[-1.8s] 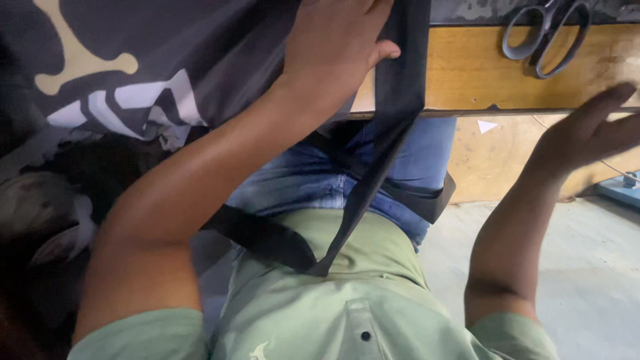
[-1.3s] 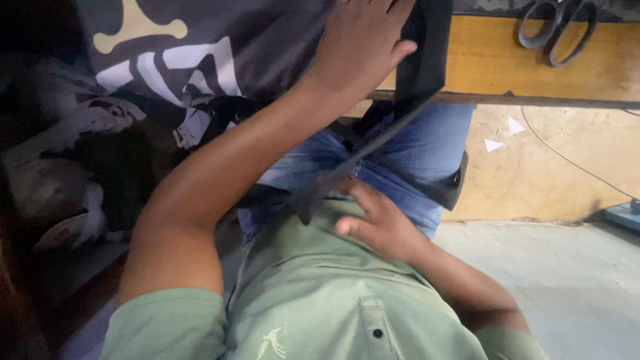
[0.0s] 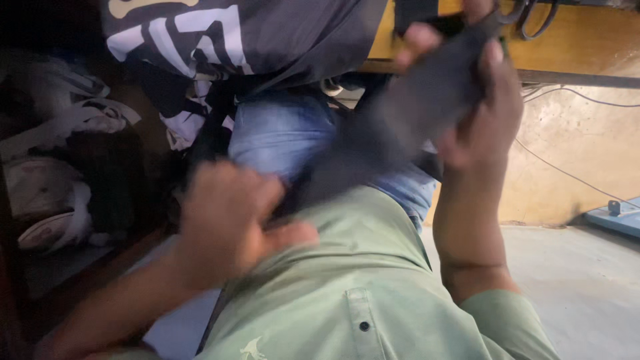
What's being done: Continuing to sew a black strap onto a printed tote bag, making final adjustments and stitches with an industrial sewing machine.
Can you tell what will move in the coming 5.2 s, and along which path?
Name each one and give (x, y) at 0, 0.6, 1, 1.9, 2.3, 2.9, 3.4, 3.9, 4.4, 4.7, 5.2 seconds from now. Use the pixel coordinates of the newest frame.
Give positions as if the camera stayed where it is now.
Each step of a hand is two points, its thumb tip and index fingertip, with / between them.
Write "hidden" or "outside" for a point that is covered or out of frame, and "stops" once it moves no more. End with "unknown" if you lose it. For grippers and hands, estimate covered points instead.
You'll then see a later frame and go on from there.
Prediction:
long black fabric strap: (420, 105) (453, 160) (438, 152) (423, 155) (423, 159) (413, 150) (407, 148) (407, 145) (405, 151) stops
dark printed tote bag: (240, 40) (240, 40) (240, 40) (240, 40) (240, 40) (250, 70) (268, 73) (270, 141) (256, 80) (253, 79) (291, 74)
left hand: (313, 244)/(261, 218) (384, 18)/(409, 41) outside/(432, 0) (413, 72)/(444, 90) (422, 130)/(415, 145) (234, 111)/(220, 96) (201, 114)/(203, 110) (185, 193)/(195, 189) (299, 150)/(282, 123) (278, 127)/(280, 116) (366, 145)/(373, 128)
right hand: (494, 54)/(472, 3) (477, 280)/(456, 307) (451, 279)/(430, 304) (410, 269)/(389, 286) (444, 173)/(439, 170) (408, 118)/(409, 129) (405, 122)/(402, 127) (405, 119)/(402, 121) (399, 120)/(397, 118) (400, 120)/(399, 122) (397, 122)/(397, 126)

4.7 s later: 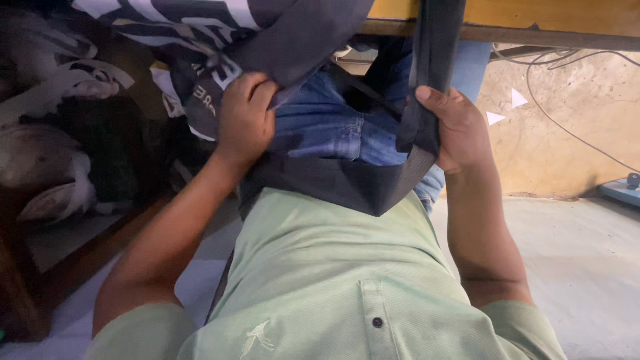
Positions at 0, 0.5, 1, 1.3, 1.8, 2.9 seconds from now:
dark printed tote bag: (240, 50) (277, 59) (277, 50) (285, 60) (279, 61) (293, 67)
left hand: (275, 102)/(277, 90) (376, 131)/(384, 111) (354, 118)/(365, 98) (379, 125)/(389, 116) (356, 137)/(367, 128) (407, 141)/(400, 118)
right hand: (417, 96)/(415, 98) (414, 100)/(413, 104) (428, 101)/(413, 89) (427, 104)/(414, 96) (430, 105)/(428, 101) (408, 104)/(409, 98)

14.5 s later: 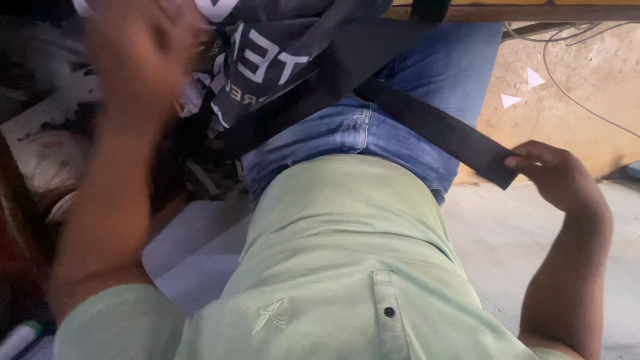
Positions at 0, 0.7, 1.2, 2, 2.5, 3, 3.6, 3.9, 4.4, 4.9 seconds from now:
long black fabric strap: (390, 95) (384, 131) (404, 168) (465, 122) (424, 157) (465, 168) (494, 139) (488, 141) (463, 143) (468, 141)
right hand: (507, 166)/(511, 173) (359, 227)/(339, 178) (398, 201)/(377, 151) (610, 121)/outside (579, 108)/(607, 44) (462, 297)/(435, 296) (503, 285)/(495, 306) (496, 280)/(484, 306) (442, 286)/(410, 291) (470, 109)/(455, 97)

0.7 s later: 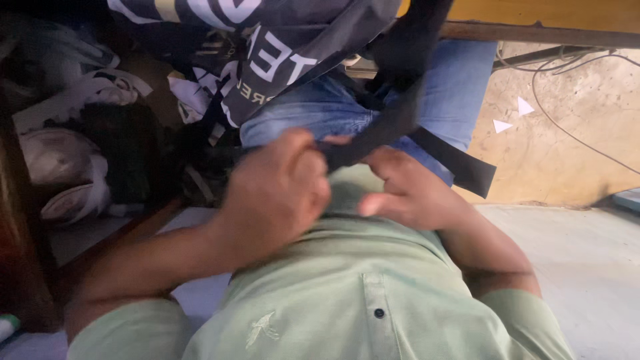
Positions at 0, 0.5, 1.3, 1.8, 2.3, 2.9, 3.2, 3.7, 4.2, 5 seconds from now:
long black fabric strap: (390, 122) (407, 158) (463, 123) (424, 160) (464, 154) (490, 136) (484, 137) (461, 139) (465, 144) (449, 143)
dark printed tote bag: (270, 45) (270, 45) (270, 45) (270, 45) (270, 45) (270, 45) (270, 45) (270, 45) (270, 45) (263, 31)
left hand: (320, 179)/(311, 178) (369, 206)/(376, 208) (323, 184)/(334, 133) (207, 276)/(209, 238) (246, 152)/(228, 133) outside outside (452, 19)/(497, 36) (461, 109)/(455, 125) (307, 75)/(304, 75)
right hand: (364, 208)/(345, 167) (401, 188)/(381, 146) (591, 119)/outside (565, 112)/(586, 55) (460, 280)/(436, 273) (499, 274)/(492, 289) (492, 270)/(481, 290) (441, 271)/(410, 278) (467, 113)/(453, 104) (439, 94)/(436, 94)

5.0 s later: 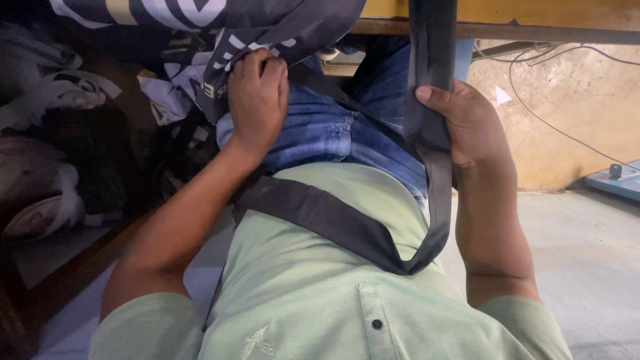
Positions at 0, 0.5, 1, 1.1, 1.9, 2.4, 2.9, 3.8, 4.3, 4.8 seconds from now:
long black fabric strap: (432, 145) (433, 146) (435, 147) (432, 147) (422, 156) (429, 153) (425, 152) (421, 139) (427, 136) (423, 132)
dark printed tote bag: (230, 35) (266, 41) (268, 44) (267, 43) (279, 54) (278, 55) (281, 52) (241, 18) (294, 10) (279, 43)
left hand: (283, 76)/(281, 77) (371, 111)/(363, 82) (358, 114)/(370, 94) (369, 112)/(382, 91) (381, 118)/(399, 95) (381, 118)/(404, 95) (394, 106)/(401, 100) (392, 90)/(389, 28) unknown
right hand: (421, 95)/(417, 94) (422, 96)/(414, 88) (422, 98)/(416, 89) (419, 97)/(412, 90) (410, 107)/(412, 108) (415, 107)/(409, 95) (464, 75)/(465, 57) (403, 51)/(396, 47) (422, 39)/(405, 46) (422, 41)/(403, 42)

